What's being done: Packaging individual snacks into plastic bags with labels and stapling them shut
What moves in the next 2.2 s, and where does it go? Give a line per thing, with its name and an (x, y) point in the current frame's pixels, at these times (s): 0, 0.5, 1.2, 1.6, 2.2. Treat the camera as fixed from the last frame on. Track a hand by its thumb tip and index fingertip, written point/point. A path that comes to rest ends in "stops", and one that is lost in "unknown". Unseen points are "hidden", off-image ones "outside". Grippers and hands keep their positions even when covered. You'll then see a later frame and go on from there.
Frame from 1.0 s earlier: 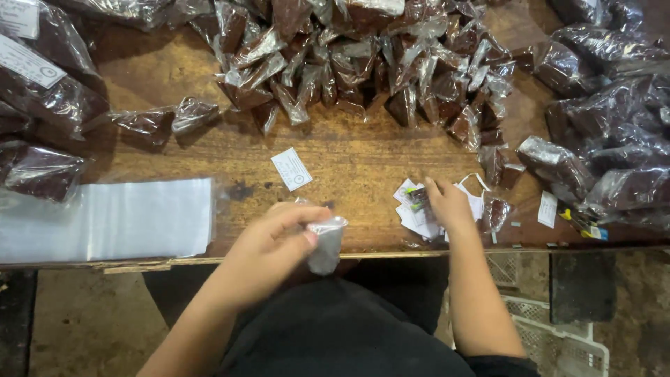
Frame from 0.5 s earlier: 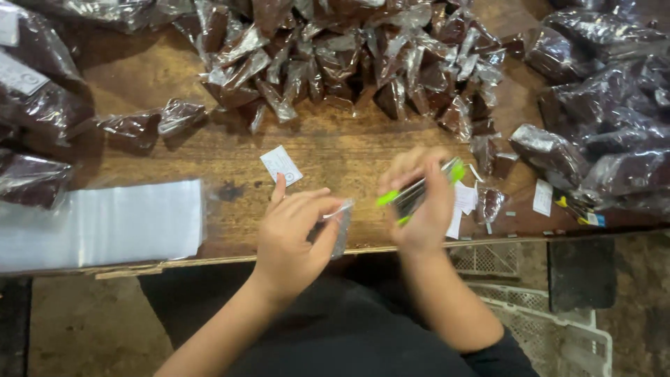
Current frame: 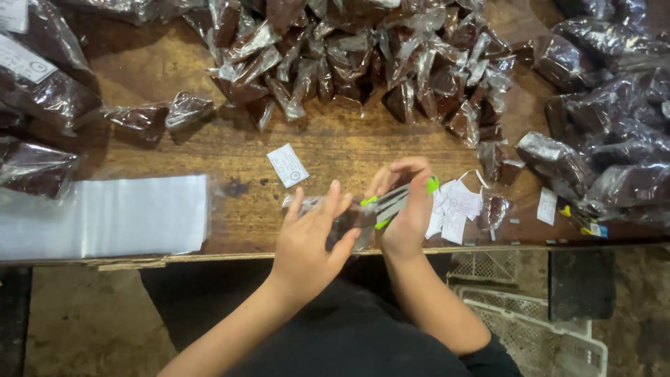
green and silver stapler: (399, 202) (363, 221) (329, 239) stops
white paper label: (287, 165) (287, 165) (286, 151) (370, 199) (398, 230)
wrapped brown snack: (188, 113) (188, 113) (188, 113) (263, 109) (237, 104)
left hand: (358, 232)/(340, 184) (209, 227)/(193, 214) (164, 155)/(139, 133) (253, 57)/(235, 46) (304, 177)/(303, 160)

